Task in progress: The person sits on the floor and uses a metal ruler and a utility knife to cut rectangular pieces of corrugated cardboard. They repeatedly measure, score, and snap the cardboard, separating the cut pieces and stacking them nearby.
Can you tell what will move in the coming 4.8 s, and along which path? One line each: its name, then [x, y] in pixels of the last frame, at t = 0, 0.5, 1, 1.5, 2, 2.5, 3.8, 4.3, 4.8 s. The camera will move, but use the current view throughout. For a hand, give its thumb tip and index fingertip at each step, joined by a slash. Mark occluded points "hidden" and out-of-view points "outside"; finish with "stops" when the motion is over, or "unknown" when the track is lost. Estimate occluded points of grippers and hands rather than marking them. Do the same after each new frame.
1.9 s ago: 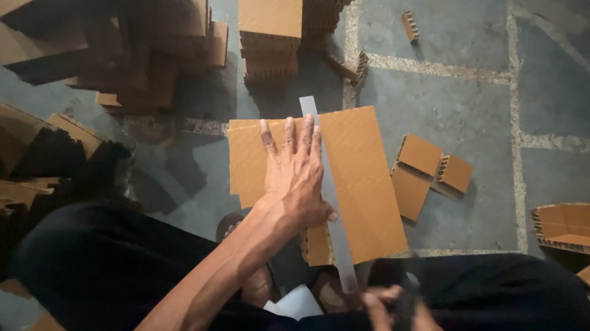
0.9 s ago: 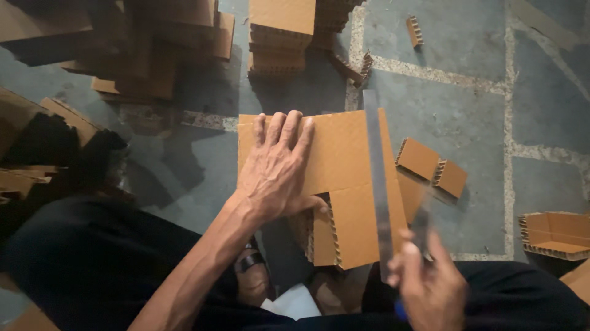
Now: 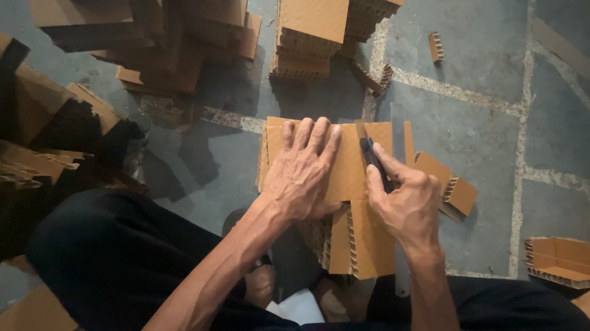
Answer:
black and blue utility knife: [374, 165] [376, 160] [388, 183] [396, 283] [392, 314] [363, 312] [358, 167] [359, 158] [376, 277]
left hand: [336, 208]/[332, 125] [336, 208]/[331, 126] [340, 208]/[334, 125] [337, 209]/[333, 127] [336, 205]/[334, 126] [332, 209]/[333, 128] [336, 209]/[322, 114] [338, 215]/[320, 111] [336, 222]/[328, 113]
right hand: [371, 170]/[378, 145] [370, 160]/[373, 134] [393, 186]/[381, 168] [390, 288]/[386, 254] [384, 320]/[384, 287] [358, 314]/[367, 298] [355, 170]/[363, 145] [356, 161]/[357, 140] [378, 279]/[376, 246]

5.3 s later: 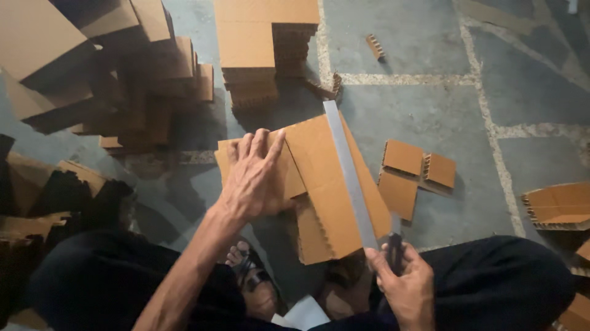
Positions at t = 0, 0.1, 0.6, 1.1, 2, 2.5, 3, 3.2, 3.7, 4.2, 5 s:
metal ruler: [351, 184] [362, 183] [355, 179] [348, 169] [348, 169] [348, 169] [348, 169] [348, 169] [333, 180] stops
black and blue utility knife: [395, 253] [412, 268] [388, 248] [340, 175] [332, 150] [338, 191] [373, 228] [371, 213] [360, 226] stops
scored honeycomb cardboard piece: [307, 179] [299, 174] [300, 182] [296, 182] [293, 178] [293, 178] [294, 178] [298, 183] stops
left hand: [298, 210]/[280, 129] [304, 210]/[264, 129] [319, 278]/[261, 219] [326, 287]/[315, 202] [333, 288]/[313, 203] [339, 284]/[314, 202] [328, 238]/[305, 178] [324, 195]/[297, 133] [329, 196]/[301, 128] stops
right hand: [375, 253]/[384, 253] [386, 258]/[395, 254] [368, 248]/[374, 234] [335, 171]/[344, 151] [328, 146]/[328, 130] [329, 182]/[326, 166] [360, 228]/[376, 205] [352, 210]/[369, 196] [341, 219]/[350, 199] stops

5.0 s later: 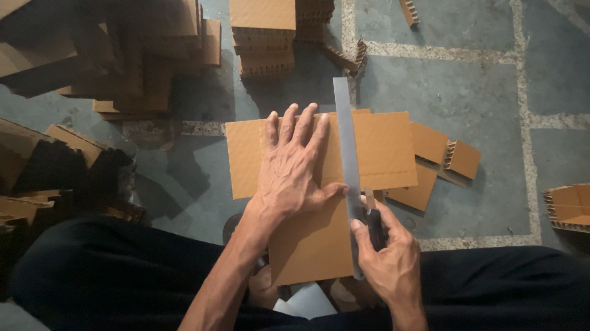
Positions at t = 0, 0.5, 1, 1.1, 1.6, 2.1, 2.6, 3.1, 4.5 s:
black and blue utility knife: [375, 229] [374, 228] [373, 231] [385, 225] [364, 160] [369, 143] [381, 208] [388, 234] [374, 152]
left hand: [345, 194]/[321, 115] [342, 194]/[338, 125] [340, 193]/[334, 124] [341, 193]/[337, 120] [348, 165]/[340, 121] [341, 168]/[341, 121] [335, 178]/[340, 120] [343, 202]/[334, 137] [352, 301]/[330, 192]
right hand: [356, 221]/[365, 197] [354, 220]/[365, 194] [353, 230]/[375, 203] [367, 224]/[381, 198] [359, 158]/[366, 134] [359, 136]/[363, 113] [374, 210]/[374, 184] [362, 230]/[383, 215] [364, 138]/[364, 118]

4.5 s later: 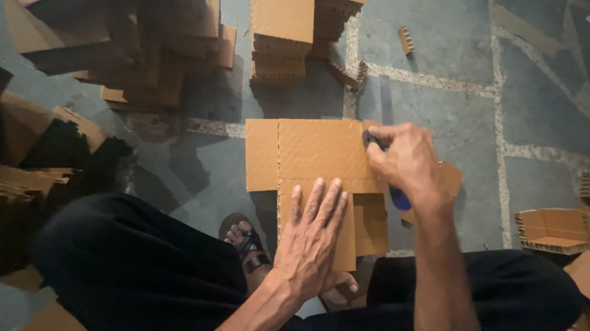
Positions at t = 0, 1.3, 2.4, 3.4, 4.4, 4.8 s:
metal ruler: hidden [389, 159] [389, 159] [366, 168] [386, 174] [386, 174]
black and blue utility knife: [383, 158] [391, 172] [370, 205] [387, 214] [380, 187] [380, 187]
scored honeycomb cardboard piece: [323, 175] [321, 173] [321, 174] [197, 149] [316, 247] [356, 251]
left hand: [355, 294]/[341, 191] [359, 284]/[338, 190] [357, 289]/[339, 192] [201, 242]/[198, 220] [277, 251]/[294, 230] [333, 291]/[294, 226]
right hand: [375, 144]/[375, 127] [389, 175]/[392, 149] [366, 210]/[365, 188] [369, 216]/[377, 191] [408, 269]/[368, 251] [447, 250]/[450, 186]

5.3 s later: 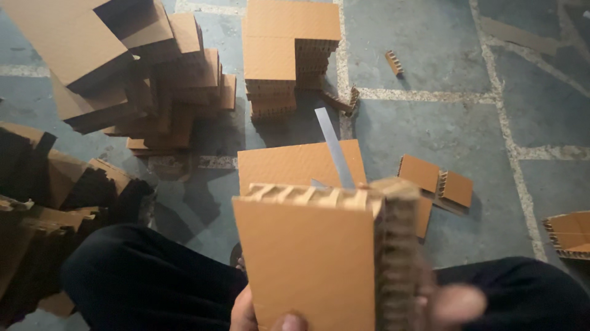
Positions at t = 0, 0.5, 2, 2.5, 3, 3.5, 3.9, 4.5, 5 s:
scored honeycomb cardboard piece: [323, 262] [406, 252] [351, 220] [352, 176] [346, 146] [343, 158] [343, 158] [364, 168] [371, 146]
narrow honeycomb cardboard strip: hidden hidden [395, 204] [492, 60] [357, 47] stops
narrow honeycomb cardboard strip: hidden hidden hidden hidden hidden [400, 137] [394, 137] [497, 75] hidden
left hand: [297, 295]/[290, 259] [311, 287]/[309, 264] [318, 274]/[334, 244] [352, 217]/[360, 187] [322, 180]/[331, 147] [332, 194]/[335, 165] [321, 203]/[328, 171] [324, 217]/[333, 180] [374, 155]/[365, 118]
right hand: [382, 285]/[356, 284] [369, 328]/[354, 308] [417, 256]/[428, 194] [422, 139]/[419, 140] [403, 152]/[417, 116] [386, 127]/[394, 127] [391, 143]/[397, 121] [478, 87]/[470, 91] [397, 169]/[399, 120]

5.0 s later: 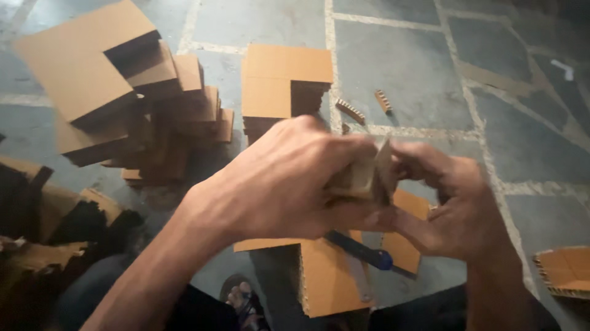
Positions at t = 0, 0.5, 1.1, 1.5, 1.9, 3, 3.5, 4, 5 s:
black and blue utility knife: [356, 250] [356, 250] [356, 250] [356, 250] [356, 250] [356, 250] [325, 247] [276, 208] [263, 219]
scored honeycomb cardboard piece: [364, 179] [371, 182] [358, 184] [364, 198] [371, 161] [422, 227] stops
narrow honeycomb cardboard strip: hidden hidden [373, 190] [452, 168] [362, 83] stops
left hand: [365, 202]/[356, 165] [348, 200]/[339, 180] [363, 255]/[346, 207] [372, 269]/[378, 234] [356, 234]/[346, 119] [281, 257]/[275, 176] [273, 245]/[274, 178] stops
right hand: [387, 214]/[388, 166] [426, 167]/[390, 155] [364, 212]/[372, 173] [429, 151]/[426, 159] [468, 143]/[466, 143] [474, 246]/[488, 240] [340, 256]/[345, 220] [306, 204]/[310, 185] [298, 192]/[299, 191]

